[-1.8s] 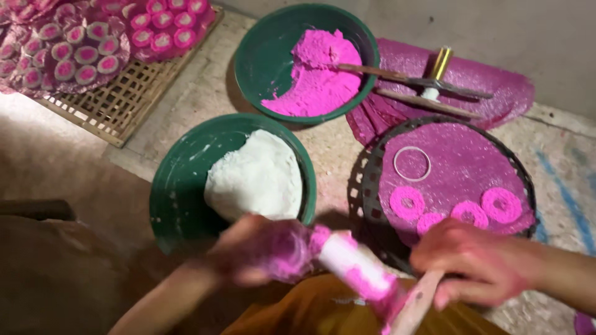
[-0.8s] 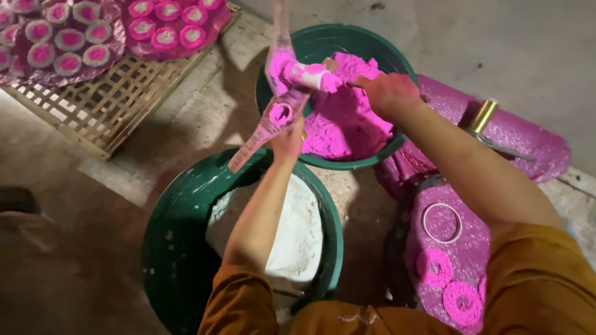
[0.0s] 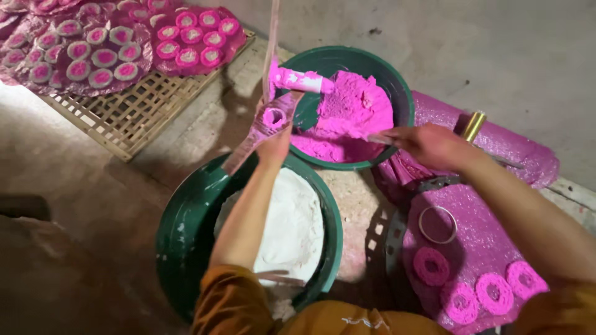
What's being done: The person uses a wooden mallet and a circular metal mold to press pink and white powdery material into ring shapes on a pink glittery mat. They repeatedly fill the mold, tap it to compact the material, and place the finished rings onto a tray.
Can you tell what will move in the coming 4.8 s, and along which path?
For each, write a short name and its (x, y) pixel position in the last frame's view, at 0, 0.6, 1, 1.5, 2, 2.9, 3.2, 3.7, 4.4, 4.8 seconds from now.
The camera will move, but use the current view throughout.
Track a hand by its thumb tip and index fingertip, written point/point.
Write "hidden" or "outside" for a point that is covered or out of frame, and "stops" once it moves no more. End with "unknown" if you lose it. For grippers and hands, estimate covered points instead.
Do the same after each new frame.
wooden press mold with brass tube: (272, 121) (338, 254) (338, 270) (316, 245) (319, 224) (246, 214) (285, 257) (280, 263) (234, 238) (356, 293)
wooden plunger with white piston: (277, 79) (383, 219) (385, 228) (333, 183) (324, 159) (242, 159) (323, 186) (313, 190) (234, 183) (416, 233)
wooden spatula with pink dough: (374, 138) (473, 285) (486, 332) (371, 274) (363, 247) (420, 185) (398, 226) (398, 206) (357, 221) (366, 196)
left hand: (293, 115)/(278, 104) (361, 251)/(357, 229) (366, 279)/(361, 239) (334, 229)/(313, 203) (329, 208)/(285, 177) (263, 230)/(267, 209) (303, 279)/(307, 247) (297, 289)/(297, 242) (255, 258)/(252, 231) (353, 322)/(370, 285)
right hand: (395, 147)/(380, 133) (423, 292)/(391, 267) (407, 311)/(398, 292) (394, 299)/(371, 261) (382, 272)/(370, 242) (452, 211)/(423, 190) (439, 246)/(417, 223) (425, 235)/(409, 211) (387, 241)/(372, 220) (461, 206)/(431, 155)

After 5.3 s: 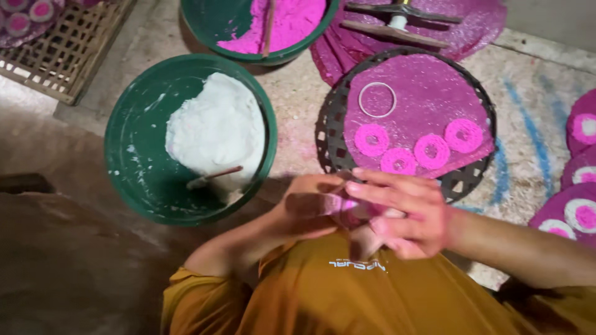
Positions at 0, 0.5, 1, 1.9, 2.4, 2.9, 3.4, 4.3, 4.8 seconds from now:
wooden press mold with brass tube: (331, 205) (398, 177) (498, 175) (511, 179) (402, 173) (387, 142) (390, 129) (491, 149) (502, 164)
wooden plunger with white piston: (368, 228) (440, 182) (530, 213) (543, 208) (444, 167) (410, 132) (415, 127) (532, 157) (541, 179)
thin white ring mold: (377, 100) (377, 100) (377, 100) (395, 153) (393, 142) (393, 142) (393, 142) (391, 146) (379, 119)
black woven tray with pink mat: (410, 126) (410, 126) (396, 135) (411, 134) stops
left hand: (353, 226)/(356, 197) (390, 200)/(407, 174) (323, 130)/(328, 122) (389, 175)/(388, 127) (363, 93)/(416, 84) (343, 82)/(352, 91) (350, 77)/(358, 84) (390, 173)/(383, 122) (381, 137)/(369, 95)
right hand: (394, 234)/(371, 215) (445, 242)/(420, 212) (491, 246)/(479, 221) (481, 237)/(478, 218) (462, 183)/(428, 209) (438, 151)/(434, 182) (431, 145)/(437, 159) (550, 186)/(497, 178) (551, 212)/(492, 204)

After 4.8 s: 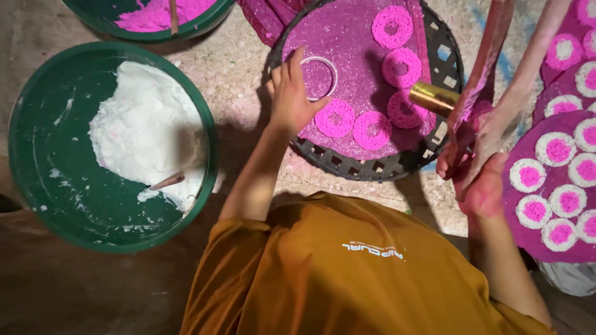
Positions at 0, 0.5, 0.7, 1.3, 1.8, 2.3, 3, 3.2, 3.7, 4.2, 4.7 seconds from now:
wooden press mold with brass tube: (461, 107) (393, 83) (331, 102) (305, 80) (288, 71) (315, 39) (458, 78) (512, 103) (544, 119) (515, 111) (298, 211)
wooden plunger with white piston: (503, 119) (432, 89) (358, 80) (317, 63) (299, 57) (339, 28) (486, 81) (543, 110) (574, 125) (549, 115) (353, 205)
thin white ring mold: (316, 79) (304, 83) (304, 83) (304, 83) (304, 83) (304, 83) (315, 80) (352, 77) (359, 86) (362, 87) (350, 87)
left hand: (326, 98)/(299, 48) (316, 64)/(295, 26) (244, 22)/(287, 14) (214, 25)/(241, 41) (192, 8)/(220, 29) outside (319, 105)/(310, 42) (347, 106)/(353, 38) (355, 108)/(375, 48) (355, 65)/(355, 60) (340, 221)/(368, 188)
right hand: (515, 157)/(454, 154) (445, 121)/(414, 136) (387, 93)/(383, 127) (337, 70)/(357, 86) (321, 69)/(333, 71) (361, 36)/(376, 46) (490, 125)/(449, 122) (539, 147)/(493, 133) (557, 176)/(506, 161) (538, 168)/(492, 154) (383, 239)/(407, 192)

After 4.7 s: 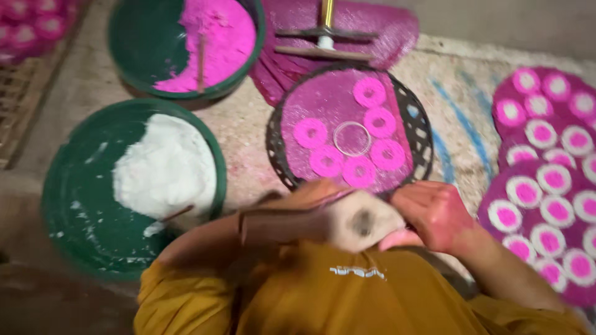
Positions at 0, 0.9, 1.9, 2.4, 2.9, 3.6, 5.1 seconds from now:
wooden press mold with brass tube: (312, 226) (65, 216) (110, 73) (115, 76) (74, 78) (155, 155) (176, 137)
wooden plunger with white piston: (359, 221) (190, 177) (88, 22) (93, 25) (58, 20) (165, 100) (174, 78)
wooden spatula with pink dough: (201, 61) (201, 61) (196, 50) (191, 73) (196, 53) (248, 120) (258, 162)
left hand: (347, 236)/(371, 206) (83, 229)/(129, 201) (131, 66)/(124, 60) (135, 71)/(138, 68) (84, 65)/(50, 54) (182, 154)/(173, 130) (195, 132)/(158, 104)
right hand: (385, 250)/(402, 210) (210, 150)/(218, 136) (193, 46)/(197, 50) (181, 74)/(181, 76) (182, 50)/(169, 47) (229, 130)/(215, 123) (259, 176)/(240, 158)

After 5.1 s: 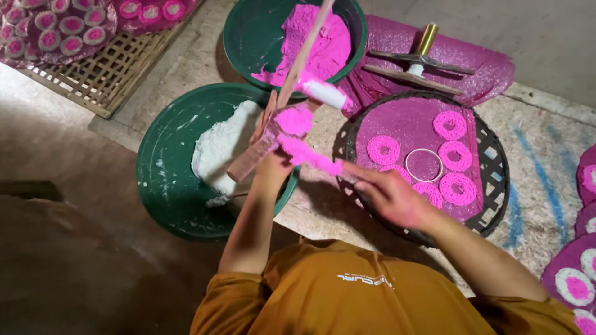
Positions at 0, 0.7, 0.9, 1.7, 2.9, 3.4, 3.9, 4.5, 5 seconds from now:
wooden press mold with brass tube: (284, 130) (232, 115) (201, 126) (383, 226) (487, 176) (474, 169) (463, 150) (542, 170) (595, 201)
wooden plunger with white piston: (300, 76) (239, 52) (182, 61) (447, 261) (520, 160) (496, 158) (486, 146) (577, 172) outside
wooden spatula with pink dough: (340, 170) (322, 152) (356, 109) (319, 81) stops
thin white ring mold: (424, 166) (424, 166) (424, 166) (424, 166) (424, 166) (424, 166) (424, 166) (424, 166) (446, 179)
left hand: (301, 129)/(279, 97) (257, 117)/(259, 114) (223, 132)/(223, 121) (408, 230)/(419, 223) (444, 109)/(455, 104) (427, 110)/(438, 110) (426, 87)/(436, 93) (471, 131)/(470, 122) (447, 196)/(470, 146)
right hand: (357, 187)/(342, 165) (336, 162)/(325, 143) (340, 90)/(329, 75) (450, 274)/(447, 266) (554, 181)/(525, 215) (524, 173)/(513, 210) (505, 163)/(496, 177) outside/(571, 217) outside/(583, 239)

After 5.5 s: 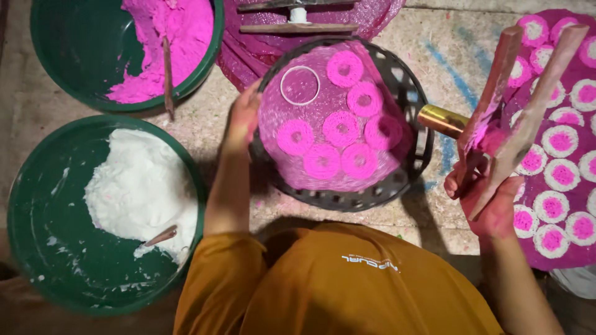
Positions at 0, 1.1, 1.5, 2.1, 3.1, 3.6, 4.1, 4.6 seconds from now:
wooden press mold with brass tube: (473, 126) (430, 118) (409, 117) (388, 111) (285, 132) (274, 126) (290, 113) (335, 84)
wooden plunger with white piston: (512, 144) (466, 130) (443, 127) (423, 117) (294, 117) (284, 112) (301, 96) (362, 79)
thin white ring mold: (300, 86) (306, 128) (303, 131) stops
black woven tray with pink mat: (340, 124) (334, 116) (334, 116) (325, 120) (315, 123) stops
left hand: (259, 101)/(261, 89) (311, 149)/(283, 107) (301, 136)/(261, 107) (267, 162)/(249, 141) (197, 101)/(221, 107) (190, 91)/(208, 98) (218, 81)/(231, 87) (306, 152)/(267, 115)
right hand: (529, 179)/(470, 166) (479, 168)/(427, 150) (459, 161)/(411, 154) (442, 154)/(395, 150) (316, 118)/(346, 141) (304, 115)/(325, 123) (321, 96)/(343, 105) (385, 102)/(360, 108)

